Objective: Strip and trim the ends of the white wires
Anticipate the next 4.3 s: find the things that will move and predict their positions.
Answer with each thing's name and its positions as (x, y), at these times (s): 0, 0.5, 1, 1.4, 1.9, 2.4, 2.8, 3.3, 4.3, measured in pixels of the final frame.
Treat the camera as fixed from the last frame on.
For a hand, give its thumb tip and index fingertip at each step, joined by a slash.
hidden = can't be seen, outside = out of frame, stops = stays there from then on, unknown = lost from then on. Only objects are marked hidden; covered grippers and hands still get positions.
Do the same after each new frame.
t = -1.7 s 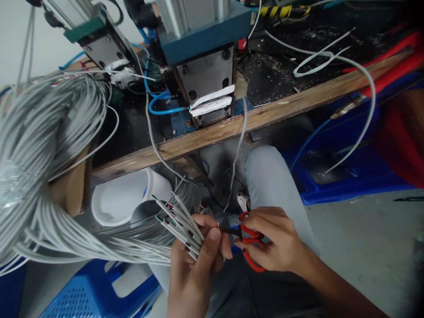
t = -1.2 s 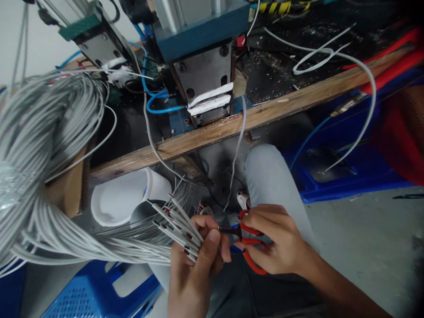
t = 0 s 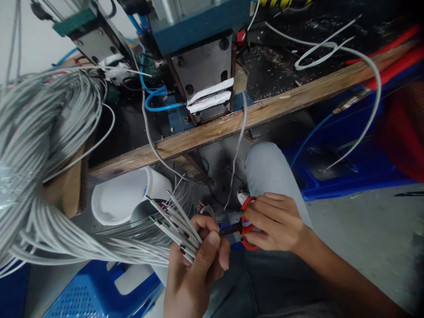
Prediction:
red-handled scissors: (244, 226) (240, 223) (238, 222) (242, 227) (247, 242) (247, 247) (251, 242) (252, 242) (255, 233)
bundle of white wires: (182, 230) (184, 228) (188, 226) (183, 228) (180, 235) (180, 235) (184, 236) (185, 235) (191, 229)
left hand: (216, 225)/(216, 230) (218, 231)/(220, 235) (217, 235)/(220, 241) (215, 229)/(217, 231) (216, 225)/(214, 229) (213, 225)/(213, 231) (218, 234)/(218, 239) (221, 235)/(219, 237) (225, 236)/(223, 238)
right hand: (243, 218)/(243, 222) (239, 217)/(237, 221) (237, 215)/(235, 219) (239, 220)/(237, 226) (245, 234)/(247, 242) (245, 241)/(248, 251) (240, 239)/(255, 244) (242, 239)/(255, 242) (247, 231)/(258, 232)

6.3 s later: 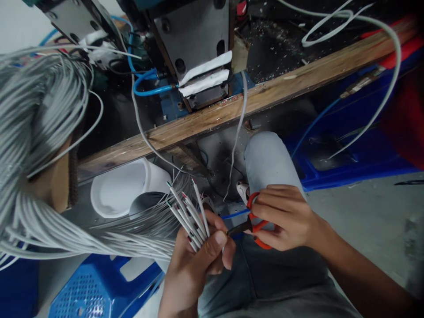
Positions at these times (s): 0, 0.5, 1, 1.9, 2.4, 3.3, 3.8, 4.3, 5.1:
red-handled scissors: (254, 223) (254, 222) (254, 223) (258, 227) (252, 225) (245, 227) (246, 228) (243, 226) (259, 240)
bundle of white wires: (192, 218) (193, 218) (193, 217) (201, 227) (194, 230) (183, 229) (183, 229) (184, 225) (188, 223)
left hand: (221, 230)/(223, 232) (225, 227)/(224, 230) (225, 225)/(223, 229) (231, 226)/(230, 226) (226, 225)/(229, 231) (217, 224)/(221, 235) (216, 225)/(222, 233) (216, 227)/(225, 238) (218, 220)/(221, 225)
right hand: (246, 220)/(254, 222) (248, 217)/(254, 217) (245, 221)/(255, 219) (244, 226)/(261, 230) (243, 221)/(254, 227) (234, 227)/(248, 229) (233, 225)/(247, 228) (235, 221)/(243, 223) (241, 242)/(274, 239)

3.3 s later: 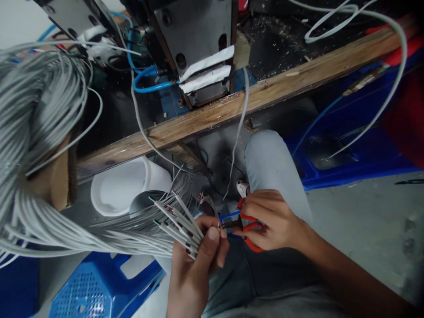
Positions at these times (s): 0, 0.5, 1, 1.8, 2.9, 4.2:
red-handled scissors: (246, 225) (247, 227) (244, 224) (260, 238) (320, 213) (283, 26)
bundle of white wires: (184, 227) (183, 227) (185, 224) (188, 221) (191, 242) hidden
left hand: (218, 222)/(222, 233) (217, 224)/(223, 231) (217, 225)/(226, 236) (219, 219)/(222, 223) (220, 229)/(226, 237) unknown
right hand: (234, 225)/(249, 227) (234, 224)/(248, 227) (235, 220)/(244, 222) (241, 240)/(275, 238) (297, 202)/(303, 208) (291, 48)/(281, 44)

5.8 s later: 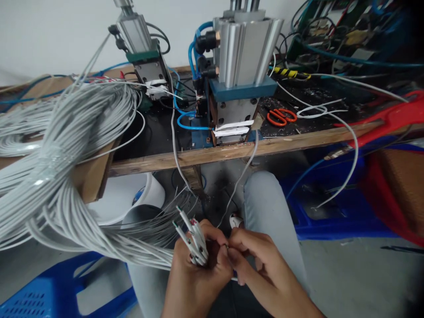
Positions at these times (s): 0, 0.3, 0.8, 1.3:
bundle of white wires: (193, 240) (205, 244) (201, 258) (201, 262)
left hand: (222, 244)/(228, 252) (229, 259)/(233, 264) (233, 256)/(230, 273) (236, 260)/(229, 267)
right hand: (227, 249)/(236, 272) (233, 260)/(249, 282) (237, 260)/(235, 279) (228, 266)/(229, 285)

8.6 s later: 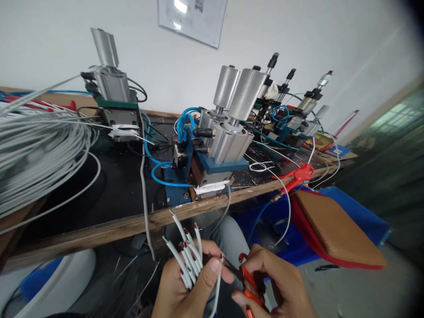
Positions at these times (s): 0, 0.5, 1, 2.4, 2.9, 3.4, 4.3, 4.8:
red-handled scissors: (248, 283) (249, 284) (251, 285) hidden (295, 278) (272, 299) (259, 302) (258, 302)
bundle of white wires: hidden hidden hidden (192, 257) (184, 277) (186, 276) (189, 274) (195, 273)
right hand: (230, 286)/(249, 286) (234, 284)/(249, 284) (240, 286)/(253, 285) unknown

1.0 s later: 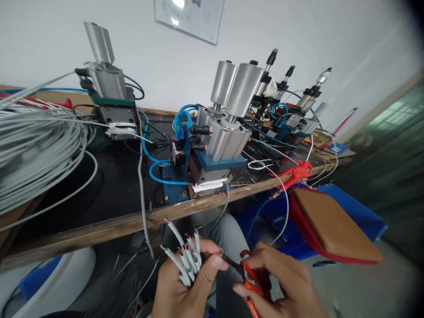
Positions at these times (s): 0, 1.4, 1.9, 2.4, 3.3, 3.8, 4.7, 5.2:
red-handled scissors: (248, 281) hidden (291, 274) (269, 294) (255, 297) (255, 297) (256, 303) (258, 303)
bundle of white wires: hidden (190, 254) (181, 273) (183, 272) (186, 271) (192, 269) (194, 274) (194, 277)

